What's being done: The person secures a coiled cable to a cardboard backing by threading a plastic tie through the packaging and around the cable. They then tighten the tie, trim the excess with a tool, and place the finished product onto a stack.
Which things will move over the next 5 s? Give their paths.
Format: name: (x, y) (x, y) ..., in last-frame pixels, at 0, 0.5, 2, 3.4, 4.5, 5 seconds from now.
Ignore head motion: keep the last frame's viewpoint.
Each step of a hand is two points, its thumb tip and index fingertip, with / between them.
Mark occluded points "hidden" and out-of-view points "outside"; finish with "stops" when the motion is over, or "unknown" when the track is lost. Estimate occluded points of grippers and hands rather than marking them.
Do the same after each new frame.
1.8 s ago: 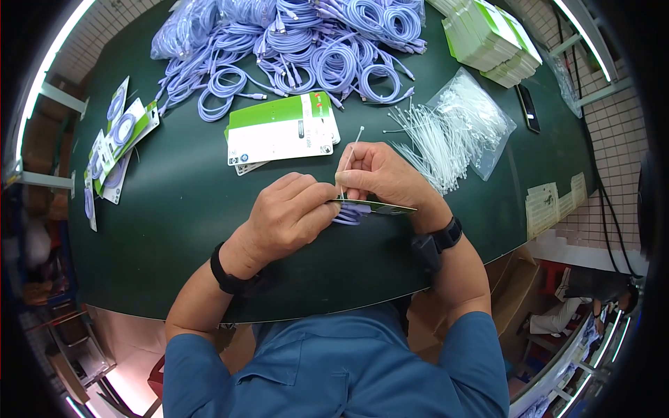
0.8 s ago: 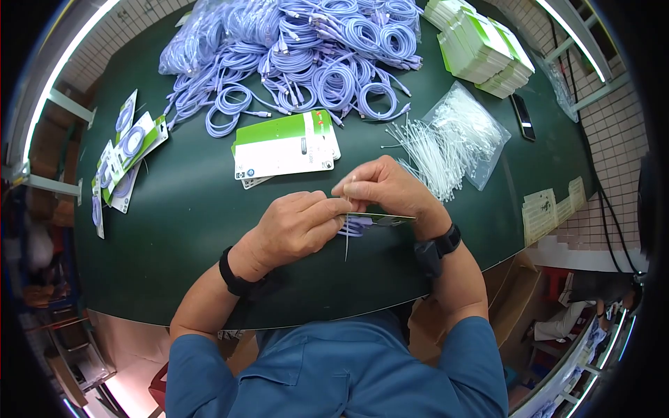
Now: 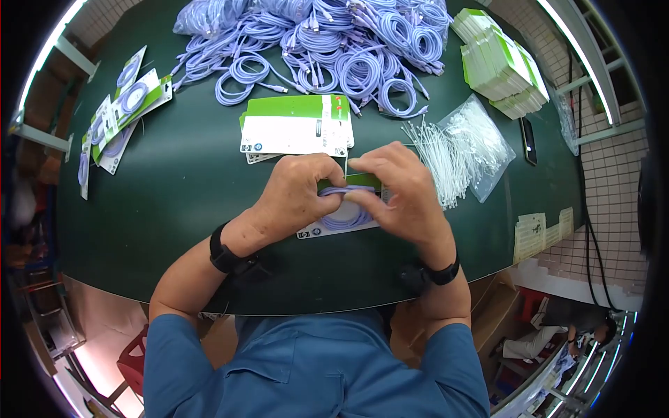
white plastic zip tie: (346, 170) (342, 170) (354, 178) (346, 190) stops
left hand: (338, 195)/(336, 185) (329, 190)/(334, 178) (337, 202)/(343, 192) (333, 192)/(344, 182) (322, 193)/(337, 183) (322, 193)/(336, 184)
right hand: (361, 189)/(359, 163) (355, 194)/(351, 171) (354, 163)/(362, 164) (352, 210)/(341, 200) (350, 202)/(362, 209) (354, 197)/(362, 202)

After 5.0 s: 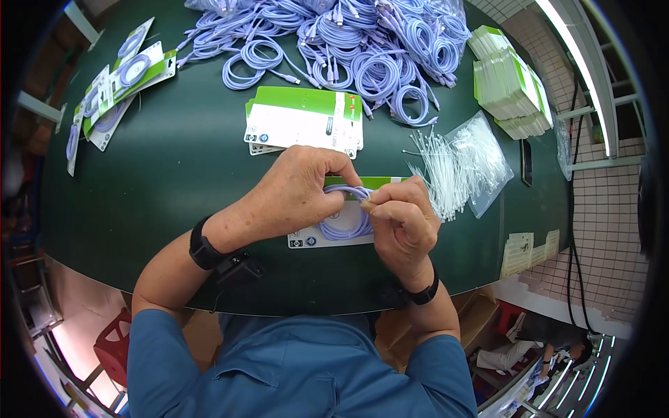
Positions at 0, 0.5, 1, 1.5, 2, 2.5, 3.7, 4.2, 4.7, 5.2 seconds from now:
green and white cardboard backing: (349, 212) (352, 212) (357, 208) (376, 215) (377, 229) (384, 225) (375, 197) (377, 153) (370, 160) (364, 163)
coiled lavender cable: (344, 212) (342, 212) (342, 207) (352, 217) (358, 231) (362, 223) (358, 202) (362, 173) (363, 182) (359, 185)
white plastic zip tie: (363, 196) (357, 197) (355, 194) (355, 197) (364, 207) (373, 190) (370, 174) (340, 161) hidden hidden
left hand: (332, 197)/(347, 188) (336, 196)/(349, 186) (336, 190)/(351, 183) (334, 197)/(356, 190) (343, 209)/(366, 200) (341, 211)/(377, 211) (350, 201)/(353, 186) (346, 159)/(347, 144) (367, 170)/(381, 138) (366, 172)/(378, 154)
right hand: (366, 204)/(376, 211) (358, 203)/(364, 211) (370, 201)/(374, 202) (380, 206)/(359, 184) (367, 217)/(363, 194) (386, 185)/(390, 184) (405, 158)/(402, 155) (385, 182)/(373, 157) (380, 179)/(373, 157) (374, 182)/(370, 157)

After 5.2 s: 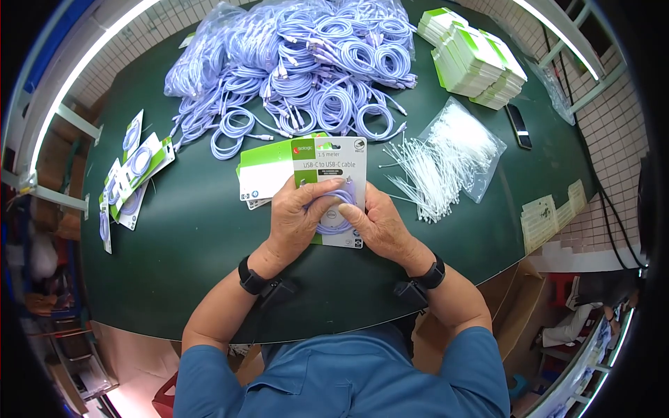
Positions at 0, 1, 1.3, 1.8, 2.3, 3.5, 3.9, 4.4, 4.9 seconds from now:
green and white cardboard backing: (329, 192) (334, 194) (351, 175) (330, 198) (330, 206) (330, 200) (336, 207) (334, 209) (315, 177)
coiled lavender cable: (330, 211) (335, 212) (342, 194) (324, 201) (337, 211) (335, 208) (344, 218) (347, 215) hidden
white plastic zip tie: hidden hidden (316, 189) (330, 168) hidden hidden (355, 187) (359, 172) (285, 149)
left hand: (334, 199)/(338, 180) (337, 204)/(343, 190) (325, 195)/(313, 166) (312, 200)/(302, 162) (329, 208)/(306, 154) (329, 212)/(334, 196) (328, 212)/(338, 207) (326, 220)/(337, 201) (323, 203)/(317, 182)
right hand: (340, 205)/(336, 184) (338, 202)/(335, 185) (357, 182)/(350, 172) (404, 164)/(427, 126) (344, 206)/(346, 187) (400, 158)/(409, 149) (405, 159)/(409, 152) (411, 155)/(412, 153) (402, 160)/(403, 158)

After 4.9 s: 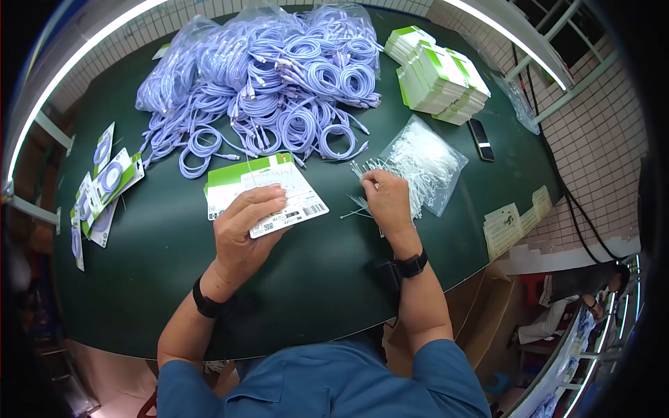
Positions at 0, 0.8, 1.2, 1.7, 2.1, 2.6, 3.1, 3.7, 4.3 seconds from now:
green and white cardboard backing: (280, 199) (285, 201) (285, 202) (281, 197) (281, 196) (276, 197) (274, 192) (276, 195) (287, 230)
white plastic zip tie: (252, 172) hidden hidden hidden hidden (298, 162) (302, 167) (306, 171) (306, 192)
white plastic zip tie: hidden hidden hidden (360, 173) (351, 186) (339, 230) (320, 238) (314, 240) (324, 241)
left hand: (288, 224)/(283, 204) (291, 224)/(287, 205) (291, 224)/(288, 207) (289, 224)/(284, 203) (292, 223)/(281, 206) (291, 226)/(275, 218) (292, 225)/(276, 221) (295, 228)/(278, 225) (306, 253)/(299, 250)
right hand: (364, 178)/(365, 177) (365, 184)/(362, 178) (359, 186)/(357, 181) (360, 181)/(361, 176) (342, 210)/(344, 205) (353, 245)/(359, 236) (330, 248)/(337, 239) (323, 248)/(327, 241) (319, 249)/(322, 241)

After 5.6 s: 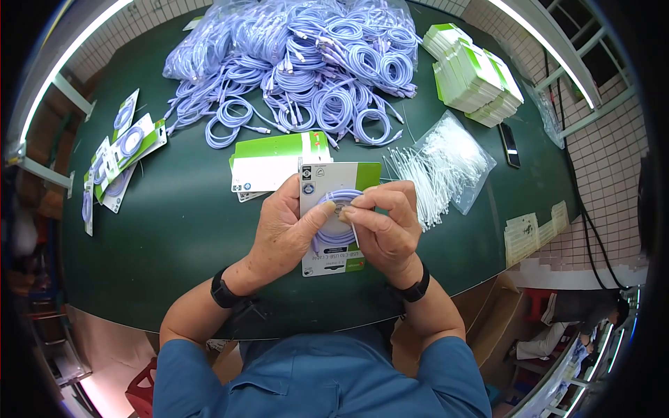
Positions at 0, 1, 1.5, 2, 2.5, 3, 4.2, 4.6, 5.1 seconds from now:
green and white cardboard backing: (338, 219) (337, 218) (339, 224) (338, 222) (338, 223) (336, 223) (332, 223) (341, 226) (351, 237)
coiled lavender cable: (337, 217) (337, 217) (340, 222) (338, 221) (338, 222) (337, 222) (334, 224) (343, 228) (353, 239)
white plastic zip tie: (353, 230) (359, 227) (347, 202) (347, 203) (351, 211) (347, 210) (343, 208) (349, 216) (355, 230)
left hand: (332, 206)/(333, 184) (328, 204)/(332, 182) (334, 209)/(340, 189) (332, 209)/(337, 187) (334, 210)/(340, 189) (334, 212)/(339, 191) (333, 211)/(334, 192) (336, 215)/(340, 195) (343, 233)/(348, 211)
right hand: (346, 211)/(349, 213) (346, 222)/(357, 225) (356, 203)/(356, 196) (352, 215)/(353, 212) (355, 210)/(362, 208) (351, 211)/(354, 209) (352, 205)/(352, 199) (380, 179)/(383, 174) (360, 204)/(362, 211)

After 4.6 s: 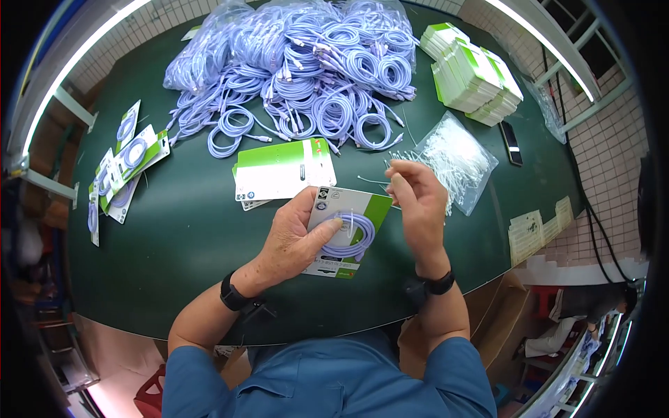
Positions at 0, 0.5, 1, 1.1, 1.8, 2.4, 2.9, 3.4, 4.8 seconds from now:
green and white cardboard backing: (344, 232) (354, 242) (345, 249) (339, 246) (340, 208) (347, 208) (341, 207) (345, 208) (198, 194)
coiled lavender cable: (346, 234) (356, 245) (346, 253) (342, 250) (341, 200) (348, 200) (345, 198) (350, 200) (192, 185)
white plastic zip tie: (351, 223) (358, 235) (348, 216) (352, 205) (339, 178) (343, 180) (336, 181) (343, 183) hidden
left hand: (339, 222)/(341, 202) (346, 239)/(350, 218) (345, 241)/(340, 217) (343, 236)/(336, 213) (327, 204)/(315, 170) (342, 231)/(346, 221) (340, 227)/(347, 219) (343, 233)/(352, 223) (182, 201)/(191, 200)
right hand: (381, 185)/(384, 179) (362, 210)/(365, 217) (347, 203)/(361, 202) (355, 194)/(368, 195) (354, 190)/(349, 192) (361, 191)/(350, 188) (356, 192)/(364, 177) (365, 194)/(370, 183) (338, 214)/(339, 211)

